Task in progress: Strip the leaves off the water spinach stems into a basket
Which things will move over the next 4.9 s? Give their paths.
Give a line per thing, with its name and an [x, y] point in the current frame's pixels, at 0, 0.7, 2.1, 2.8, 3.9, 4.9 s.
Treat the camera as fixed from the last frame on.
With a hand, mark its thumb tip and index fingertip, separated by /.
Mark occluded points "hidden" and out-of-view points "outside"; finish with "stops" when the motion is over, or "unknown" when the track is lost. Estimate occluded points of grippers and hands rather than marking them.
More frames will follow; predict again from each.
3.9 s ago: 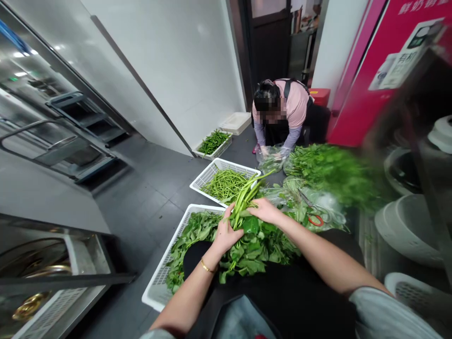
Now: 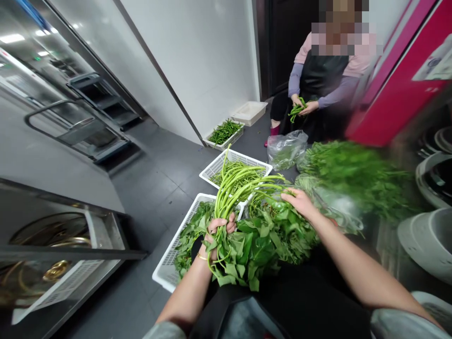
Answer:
bunch of water spinach: [237, 226] hidden [243, 204] [282, 201] [251, 231] [250, 224]
right hand: [279, 193]/[279, 196] [298, 190]/[304, 199] [302, 206]/[308, 202] [279, 194]/[279, 190] [279, 222]/[284, 223] [280, 215]/[280, 220]

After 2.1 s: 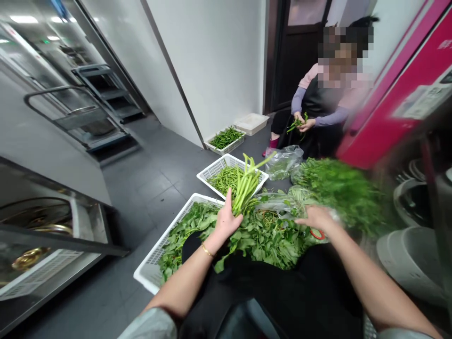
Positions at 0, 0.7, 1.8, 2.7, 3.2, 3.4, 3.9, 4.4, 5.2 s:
bunch of water spinach: [239, 205] [275, 206] [244, 230] [244, 224] [241, 223] [240, 225] [244, 225] [241, 222] [233, 216]
left hand: [239, 216]/[235, 192] [254, 221]/[253, 211] [232, 205]/[231, 201] [230, 202]/[229, 202] [231, 203]/[231, 202] [235, 207]/[235, 206] [241, 210]/[242, 207] [233, 208]/[230, 204] [236, 206]/[234, 203]
right hand: [292, 214]/[298, 211] [273, 201]/[273, 197] [271, 225]/[276, 226] [273, 218]/[272, 223] [283, 202]/[281, 203] [260, 215]/[264, 221] [256, 221]/[261, 221] [299, 202]/[303, 206] [289, 222]/[285, 213]

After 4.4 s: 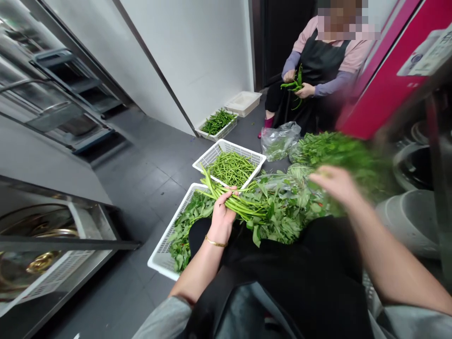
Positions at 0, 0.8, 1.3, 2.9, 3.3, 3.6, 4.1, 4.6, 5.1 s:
bunch of water spinach: [242, 205] [233, 201] [234, 204] [241, 208] [224, 216] [215, 231] [213, 208] [210, 213] [240, 210]
left hand: [232, 193]/[229, 190] [234, 191]/[233, 188] [230, 192]/[230, 188] [241, 199]/[240, 195] [222, 210]/[219, 205] [226, 235]/[223, 230] [209, 199]/[210, 199] [205, 201]/[205, 198] [227, 188]/[227, 189]
right hand: [300, 178]/[304, 183] [290, 200]/[285, 192] [255, 212]/[256, 216] [276, 210]/[283, 214] unknown

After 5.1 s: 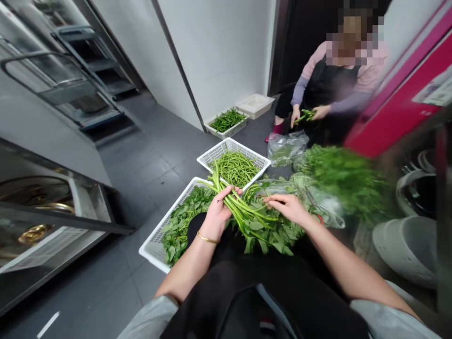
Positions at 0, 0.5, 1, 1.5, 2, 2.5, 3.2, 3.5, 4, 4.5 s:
bunch of water spinach: [244, 211] [248, 212] [244, 210] [237, 211] [241, 216] [243, 217] [245, 219] [244, 218] [234, 217] [237, 217]
left hand: [233, 188]/[233, 189] [245, 190]/[246, 188] [242, 190]/[241, 187] [217, 186]/[215, 182] [226, 192]/[224, 192] [230, 194]/[228, 193] [237, 198]/[235, 198] [234, 198]/[232, 197] [222, 192]/[221, 191] [226, 189]/[224, 192]
right hand: [270, 204]/[264, 201] [257, 219]/[254, 215] [265, 210]/[263, 214] [328, 201]/[324, 202] [286, 202]/[286, 206] [308, 191]/[308, 192] [263, 211]/[267, 212] [307, 174]/[299, 184] [271, 228]/[269, 228] [296, 235]/[294, 237]

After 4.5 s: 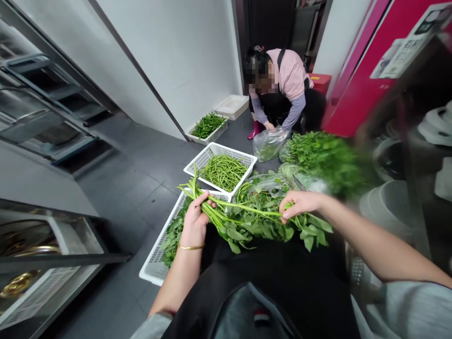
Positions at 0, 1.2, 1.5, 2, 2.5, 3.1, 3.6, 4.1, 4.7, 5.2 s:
bunch of water spinach: [225, 217] [227, 218] [226, 213] [222, 212] [220, 215] [204, 236] [207, 213] [212, 220] [219, 219] [225, 221]
left hand: [210, 192]/[209, 195] [216, 198]/[215, 201] [221, 196]/[219, 200] [217, 195]/[216, 199] [214, 201]/[212, 205] [212, 235]/[209, 230] [210, 203]/[210, 204] [208, 205]/[211, 206] [216, 201]/[215, 198] [205, 189]/[207, 195]
right hand: [282, 220]/[282, 223] [285, 174]/[281, 184] [248, 213]/[252, 213] [276, 182]/[281, 189] [249, 203]/[253, 211] [217, 172]/[220, 172] [219, 210]/[220, 208] [224, 160]/[227, 154] [266, 194]/[263, 195] [293, 194]/[293, 197]

